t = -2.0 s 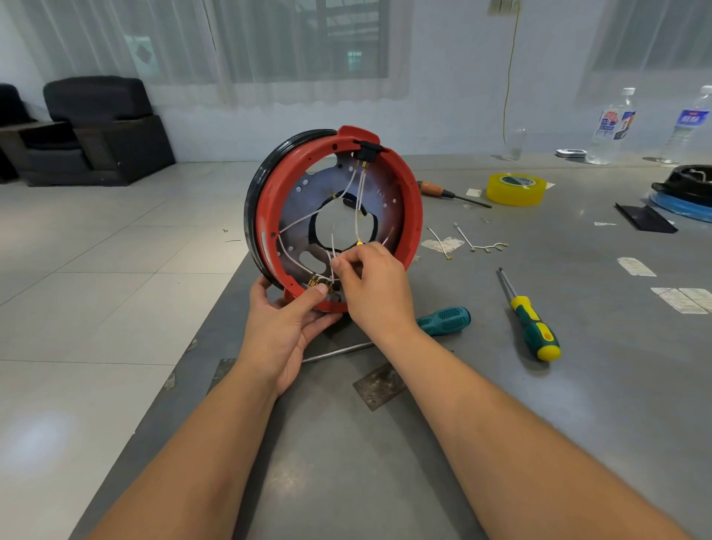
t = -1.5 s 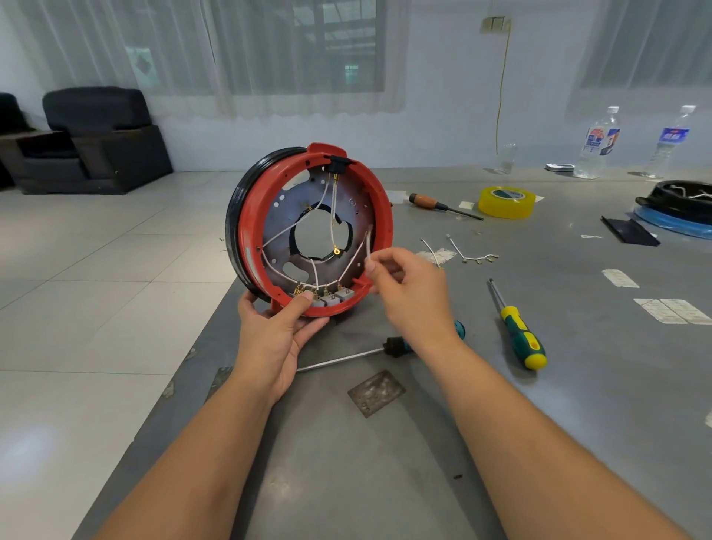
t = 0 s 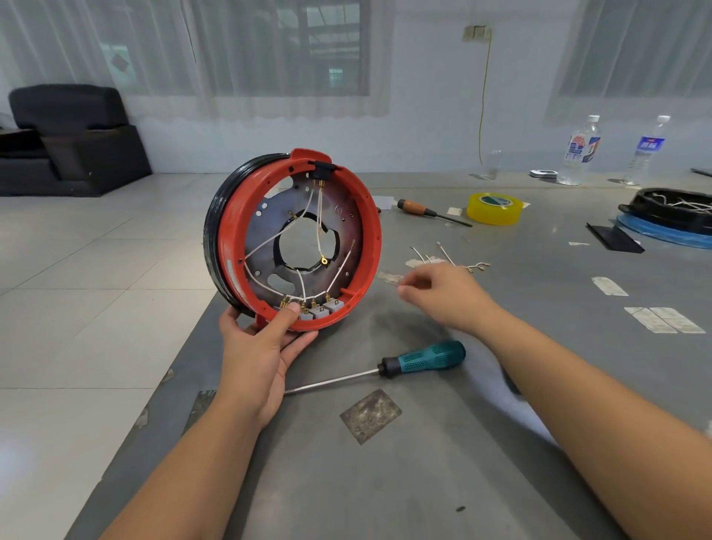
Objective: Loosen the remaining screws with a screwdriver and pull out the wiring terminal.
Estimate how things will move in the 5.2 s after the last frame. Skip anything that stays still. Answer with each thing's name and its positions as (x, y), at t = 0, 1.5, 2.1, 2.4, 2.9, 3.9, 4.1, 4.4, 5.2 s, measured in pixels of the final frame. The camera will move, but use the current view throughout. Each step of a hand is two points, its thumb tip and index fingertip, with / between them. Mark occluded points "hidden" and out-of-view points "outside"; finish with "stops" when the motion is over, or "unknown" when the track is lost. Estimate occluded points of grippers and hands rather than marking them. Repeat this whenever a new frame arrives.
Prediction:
red and black round appliance housing: (293, 239) (292, 238) (304, 241) (306, 241) (320, 242) (263, 234) (267, 233) (275, 231) (241, 233)
teal-handled screwdriver: (389, 366) (399, 335) (458, 289) (453, 293) (451, 290) (423, 303) (425, 311) (429, 334) (402, 352)
left hand: (296, 306)/(259, 291) (293, 300)/(274, 294) (301, 310)/(273, 297) (302, 314)/(272, 297) (309, 321)/(269, 290) (282, 306)/(252, 296) (283, 308)/(252, 296) (284, 310)/(251, 293) (261, 303)/(236, 296)
right hand: (399, 287)/(398, 289) (380, 324)/(429, 272) (444, 269)/(496, 244) (440, 271)/(491, 243) (439, 262)/(487, 241) (439, 271)/(472, 268) (434, 288)/(465, 268) (429, 321)/(426, 304) (405, 332)/(388, 311)

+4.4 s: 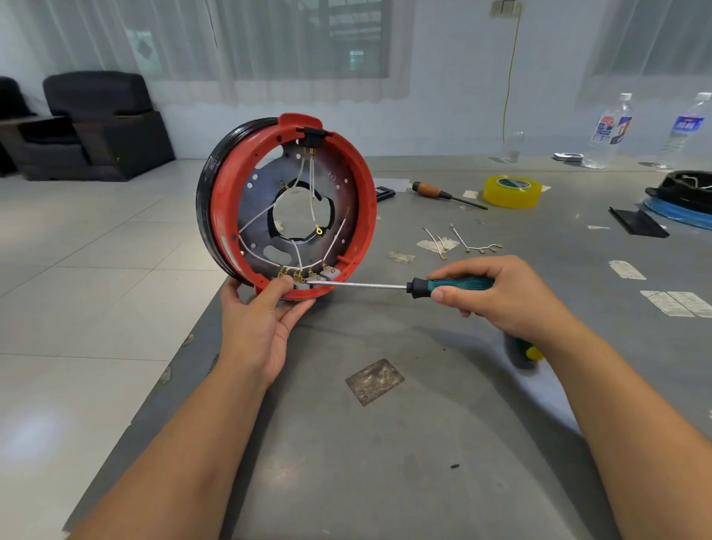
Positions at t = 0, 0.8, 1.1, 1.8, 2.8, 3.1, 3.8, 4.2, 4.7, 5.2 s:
red and black round appliance housing: (287, 207) (256, 208) (260, 209) (272, 206) (274, 206) (291, 209) (312, 210) (302, 208) (277, 209) (278, 210)
teal-handled screwdriver: (418, 287) (394, 301) (398, 299) (404, 295) (415, 287) (412, 296) (422, 295) (419, 297) (402, 307) (398, 321)
left hand: (295, 282)/(264, 266) (274, 275)/(251, 269) (278, 275)/(258, 270) (279, 275)/(260, 265) (267, 264)/(270, 277) (278, 275)/(272, 278) (288, 268)/(282, 263) (289, 269)/(277, 266) (273, 266)/(267, 270) (274, 265)/(270, 272)
right hand: (433, 293)/(431, 278) (409, 303)/(392, 283) (415, 301)/(397, 283) (420, 298)/(406, 281) (432, 287)/(419, 272) (428, 294)/(414, 283) (437, 292)/(425, 283) (432, 292)/(419, 284) (417, 306)/(400, 296) (405, 327)/(403, 338)

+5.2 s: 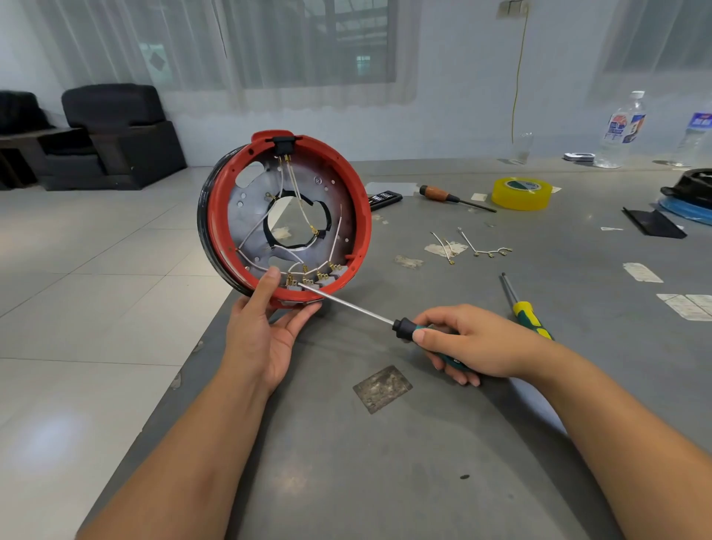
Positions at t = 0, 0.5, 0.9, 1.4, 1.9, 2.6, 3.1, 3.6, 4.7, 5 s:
red and black round appliance housing: (285, 217) (291, 220) (296, 220) (277, 214) (315, 220) (324, 223) (333, 223) (314, 223) (309, 221) (308, 222)
teal-handled screwdriver: (405, 328) (404, 332) (414, 330) (433, 343) (409, 359) stops
short curved white wire with terminal: (294, 255) (294, 255) (294, 255) (294, 255) (294, 255) (315, 248) (326, 250) (385, 243) (413, 272) (415, 267)
left hand: (281, 272)/(277, 278) (287, 272)/(284, 279) (289, 271)/(286, 280) (278, 267)/(274, 274) (305, 272)/(303, 276) (305, 273)/(310, 275) (312, 276)/(309, 276) (302, 273)/(300, 279) stops
right hand: (413, 333)/(411, 345) (413, 337)/(407, 353) (425, 334)/(420, 350) (447, 348)/(434, 341) (421, 363)/(409, 353) (325, 276)/(310, 262) (332, 271)/(325, 273) (380, 267)/(380, 237) (414, 301)/(409, 285) (406, 297)/(412, 289)

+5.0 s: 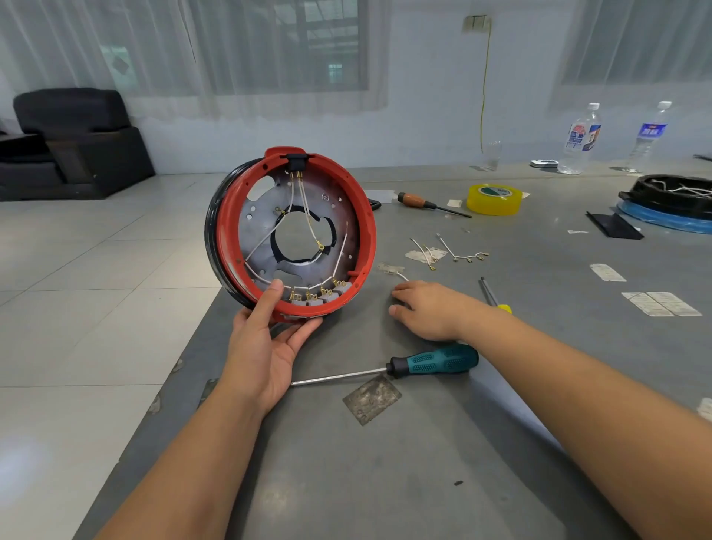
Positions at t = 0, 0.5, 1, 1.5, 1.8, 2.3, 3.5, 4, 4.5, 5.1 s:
red and black round appliance housing: (290, 233) (291, 233) (291, 232) (310, 224) (329, 221) (318, 223) (284, 217) (288, 218) (279, 219) (295, 231)
teal-handled screwdriver: (398, 366) (398, 366) (398, 366) (398, 366) (398, 366) (398, 366) (399, 350) (385, 312) (400, 304) (445, 262)
short curved white wire with terminal: (399, 275) (397, 244) stops
left hand: (283, 282)/(281, 287) (283, 282)/(285, 287) (282, 281)/(285, 284) (281, 278)/(292, 284) (320, 306)/(294, 277) (330, 315)/(302, 281) (312, 299)/(286, 277) (314, 299)/(287, 281) (309, 294)/(288, 278) (318, 309)/(276, 286)
right hand: (390, 304)/(396, 296) (380, 274)/(390, 263) (382, 271)/(392, 261) (378, 265)/(378, 251) (388, 286)/(389, 265) (370, 293)/(376, 270) (406, 354)/(403, 334) (409, 287)/(405, 278) (400, 291)/(431, 263) (455, 252)/(505, 227)

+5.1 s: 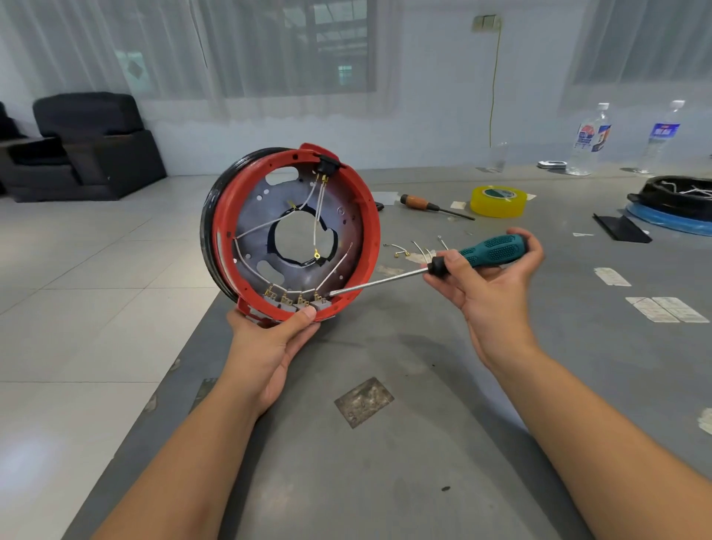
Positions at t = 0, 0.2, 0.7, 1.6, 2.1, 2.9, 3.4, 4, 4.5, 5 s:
red and black round appliance housing: (291, 234) (297, 235) (312, 238) (292, 235) (289, 234) (274, 234) (294, 234) (320, 233) (286, 230) (276, 230)
teal-handled screwdriver: (437, 266) (432, 269) (425, 266) (418, 313) (412, 328) (400, 331) (419, 315) (423, 317) (401, 326) (395, 330)
left hand: (313, 311)/(273, 288) (314, 313)/(273, 293) (321, 319)/(276, 293) (308, 309)/(262, 288) (305, 308)/(260, 287) (298, 307)/(260, 292) (306, 314)/(268, 285) (317, 322)/(275, 280) (301, 313)/(257, 285) (296, 308)/(256, 290)
right hand: (449, 256)/(501, 231) (442, 257)/(495, 231) (430, 249)/(486, 219) (424, 313)/(420, 313) (417, 333)/(411, 328) (407, 334)/(403, 333) (423, 316)/(418, 319) (427, 319)/(424, 322) (403, 327)/(398, 333) (399, 334)/(395, 334)

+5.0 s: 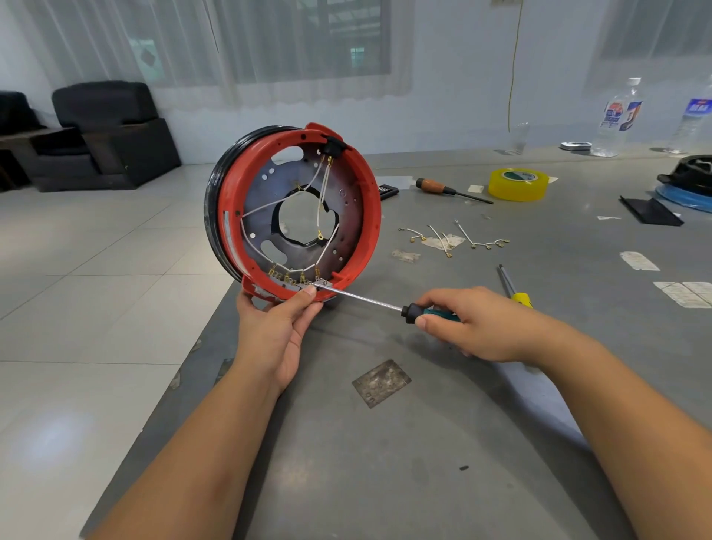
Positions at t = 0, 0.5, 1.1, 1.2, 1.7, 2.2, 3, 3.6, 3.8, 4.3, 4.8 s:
red and black round appliance housing: (293, 213) (284, 214) (313, 218) (316, 219) (322, 221) (345, 223) (306, 215) (287, 211) (280, 210) (274, 209) (287, 209)
teal-handled screwdriver: (412, 313) (401, 319) (419, 308) (421, 307) (426, 310) (433, 306) (417, 317) (407, 318) (404, 319) (403, 316) (411, 312)
left hand: (313, 291)/(273, 273) (311, 289)/(277, 274) (315, 287)/(292, 276) (303, 270)/(293, 272) (310, 298)/(308, 291) (319, 304)/(284, 263) (312, 296)/(272, 271) (304, 289)/(261, 272) (301, 288)/(261, 274) (300, 288)/(261, 273) (304, 289)/(267, 270)
right hand: (416, 317)/(412, 317) (406, 324)/(404, 325) (424, 308)/(415, 309) (426, 307)/(417, 309) (429, 310)/(419, 312) (435, 306)/(429, 311) (418, 320)/(417, 319) (409, 325)/(407, 320) (406, 325)/(404, 320) (406, 323)/(403, 317) (416, 317)/(410, 312)

